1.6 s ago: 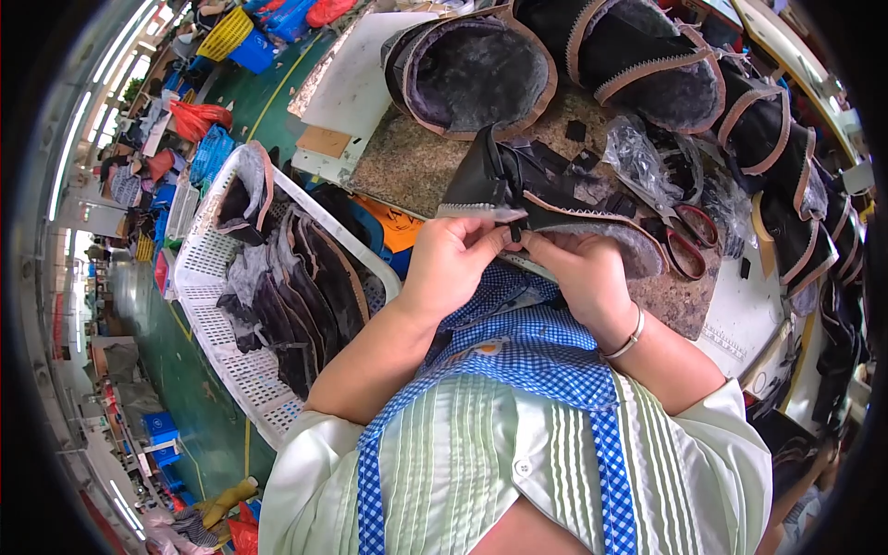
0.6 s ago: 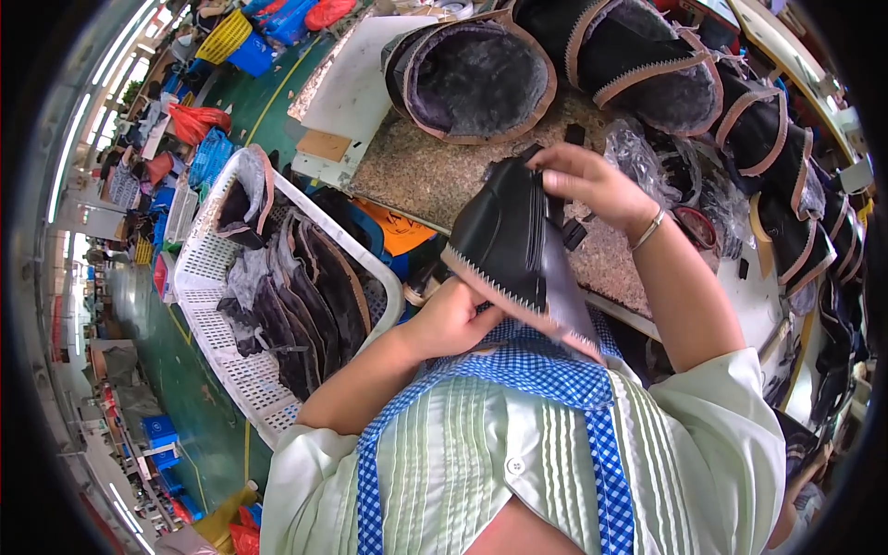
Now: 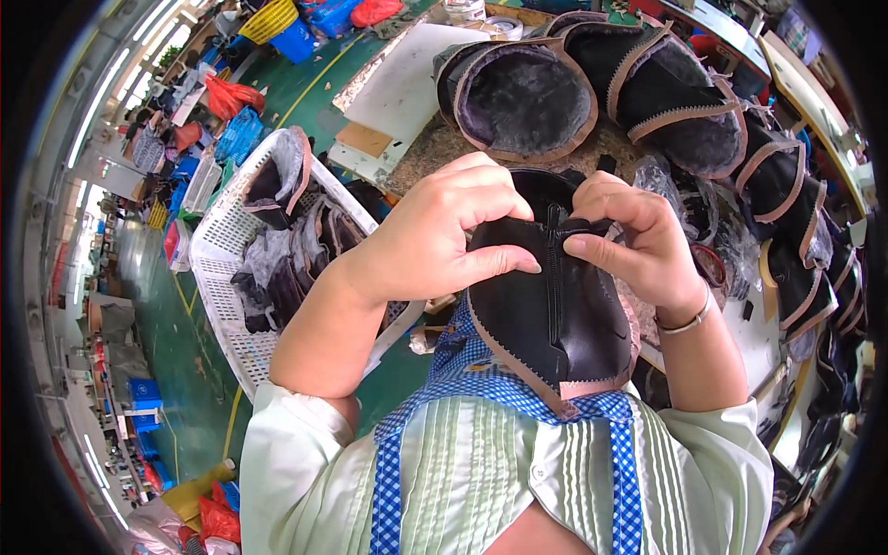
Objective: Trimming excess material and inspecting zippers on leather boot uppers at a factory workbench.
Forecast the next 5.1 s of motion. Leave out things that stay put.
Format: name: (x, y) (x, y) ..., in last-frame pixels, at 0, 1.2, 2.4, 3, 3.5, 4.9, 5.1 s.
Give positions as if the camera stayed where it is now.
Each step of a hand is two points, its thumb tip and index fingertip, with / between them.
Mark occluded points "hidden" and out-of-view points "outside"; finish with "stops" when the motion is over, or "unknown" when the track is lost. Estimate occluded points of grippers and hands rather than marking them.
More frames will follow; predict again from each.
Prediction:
black leather boot upper with zipper: (551, 298) (550, 255) (539, 255) (535, 256) (535, 256) (537, 252) (534, 248)
left hand: (521, 270)/(521, 224) (578, 178)/(570, 183) (510, 305)/(510, 293) (501, 317)/(494, 311) (498, 320)/(488, 314) (512, 287)/(515, 277) (512, 284)/(516, 274)
right hand: (568, 256)/(573, 235) (567, 262)/(571, 256) (539, 280)/(545, 272) (523, 303)/(523, 290) (522, 301)/(522, 289) (550, 278)/(545, 260) (551, 270)/(542, 255)

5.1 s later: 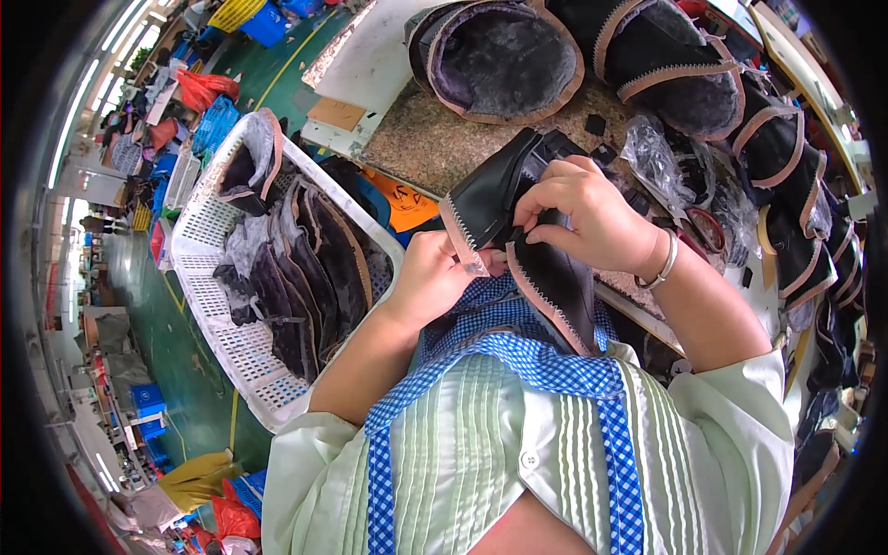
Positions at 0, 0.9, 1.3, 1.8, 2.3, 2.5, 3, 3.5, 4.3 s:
black leather boot upper with zipper: (520, 215) (524, 217) (529, 212) (532, 212) (534, 234) (526, 245) (521, 278) (534, 282) (561, 239)
left hand: (498, 255)/(502, 244) (500, 259)/(506, 255) (511, 258)/(511, 251) (511, 269)/(532, 260) (516, 297)/(537, 287) (457, 341)/(466, 335) (491, 241)/(484, 195) (503, 251)/(493, 202) (582, 123)/(575, 143)
right hand: (541, 238)/(529, 222) (537, 246)/(538, 230) (552, 208)/(559, 196) (558, 219)/(565, 209) (562, 166)/(557, 151) (551, 196)/(548, 177) (540, 211)/(554, 189) (562, 206)/(569, 189) (582, 205)/(578, 190)

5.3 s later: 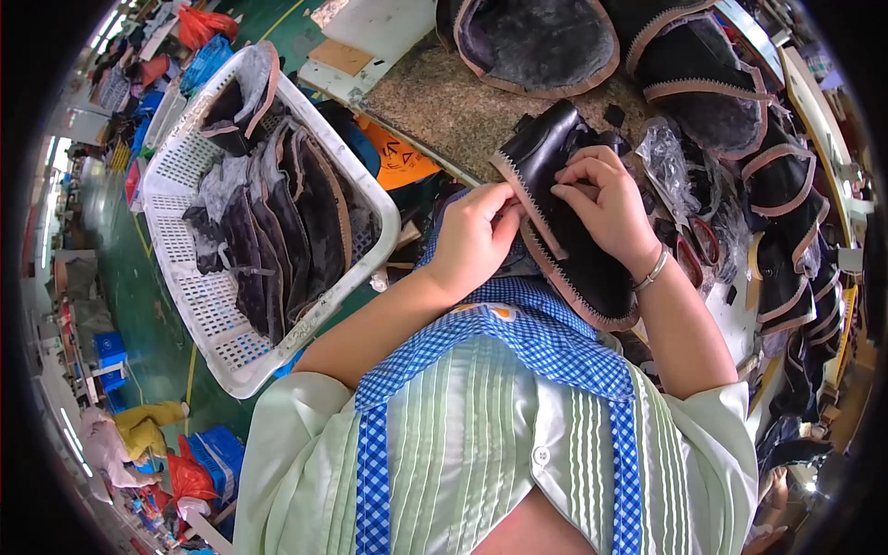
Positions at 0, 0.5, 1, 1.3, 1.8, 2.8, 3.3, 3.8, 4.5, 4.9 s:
black leather boot upper with zipper: (566, 222) (562, 220) (553, 212) (549, 210) (548, 207) (566, 204) (566, 203) (562, 241) (569, 263) (610, 279)
left hand: (518, 212)/(521, 196) (515, 235)/(524, 225) (500, 247)/(501, 240) (497, 247)/(497, 243) (495, 248)/(497, 245) (524, 221)/(529, 214) (539, 237)/(532, 231) (479, 296)/(488, 287) (566, 219)/(584, 126) (561, 207)/(581, 151)
right hand: (559, 192)/(565, 184) (550, 207)/(555, 199) (532, 231)/(533, 219) (527, 240)/(528, 227) (523, 244)/(525, 229) (566, 186)/(572, 172) (575, 170)/(581, 163) (582, 182)/(584, 140) (611, 192)/(604, 152) (629, 191)/(667, 123)

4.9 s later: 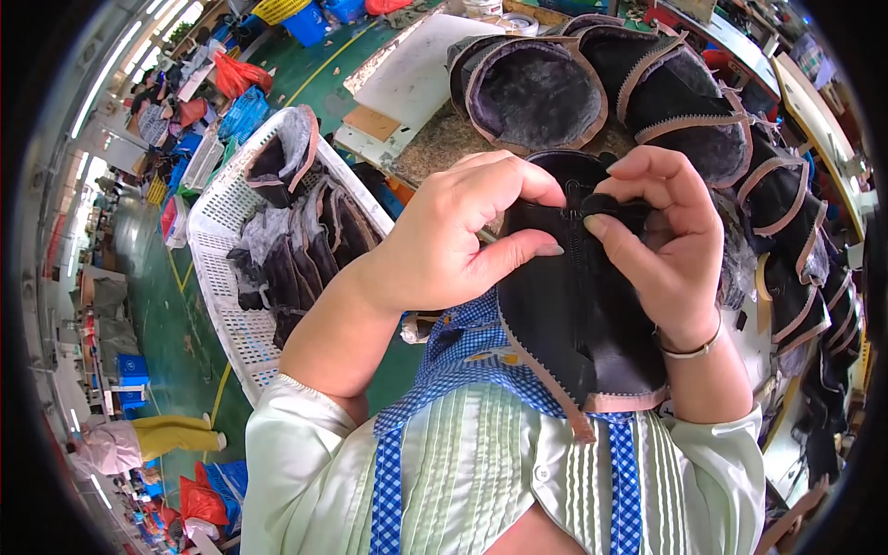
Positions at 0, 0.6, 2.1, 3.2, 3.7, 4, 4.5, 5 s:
black leather boot upper with zipper: (580, 298) (562, 297) (532, 272) (551, 298) (541, 302) (538, 300) (543, 303) (537, 292)
red-handled scissors: (686, 260) (686, 260) (686, 260) (652, 275) (637, 304) (636, 307) (618, 304) (612, 311)
left hand: (538, 247)/(545, 201) (531, 254)/(538, 163) (574, 180)/(569, 177) (540, 263)/(558, 254) (556, 263)/(563, 251) (562, 259)/(564, 243) (568, 263)/(572, 250) (575, 249)/(581, 230)
right hand: (592, 228)/(614, 167) (611, 231)/(581, 187) (592, 266)/(592, 246) (646, 312)/(678, 273) (644, 352)/(670, 304) (638, 352)/(662, 308) (616, 349)/(641, 309) (606, 349)/(632, 323)

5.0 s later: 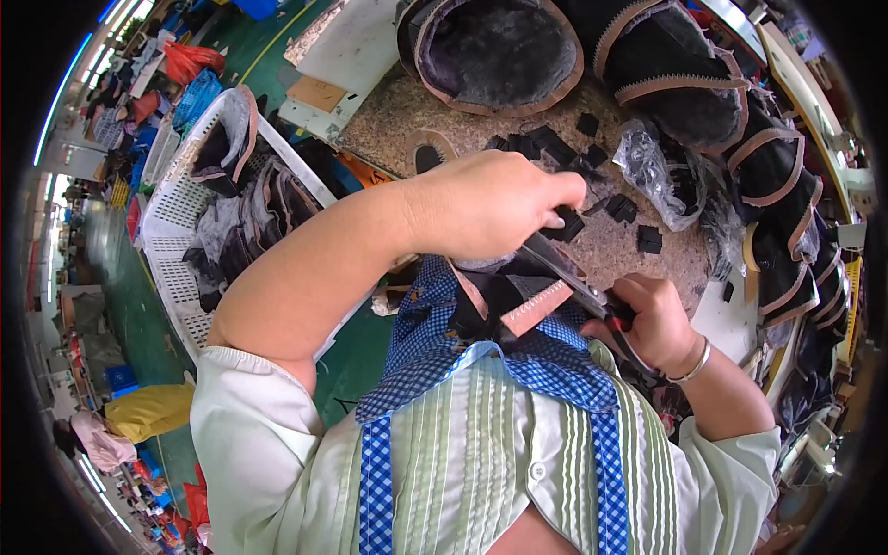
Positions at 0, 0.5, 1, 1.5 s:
black leather boot upper with zipper: (506, 284) (535, 287) (494, 54) (491, 37)
red-handled scissors: (594, 301) (700, 254) hidden hidden
left hand: (551, 233)/(556, 210) (507, 255)/(535, 233) (232, 193)/(215, 178) (247, 264)/(233, 278)
right hand: (587, 337)/(615, 307) (602, 309)/(610, 236) (476, 97)/(489, 67) (488, 7)/(487, 13)

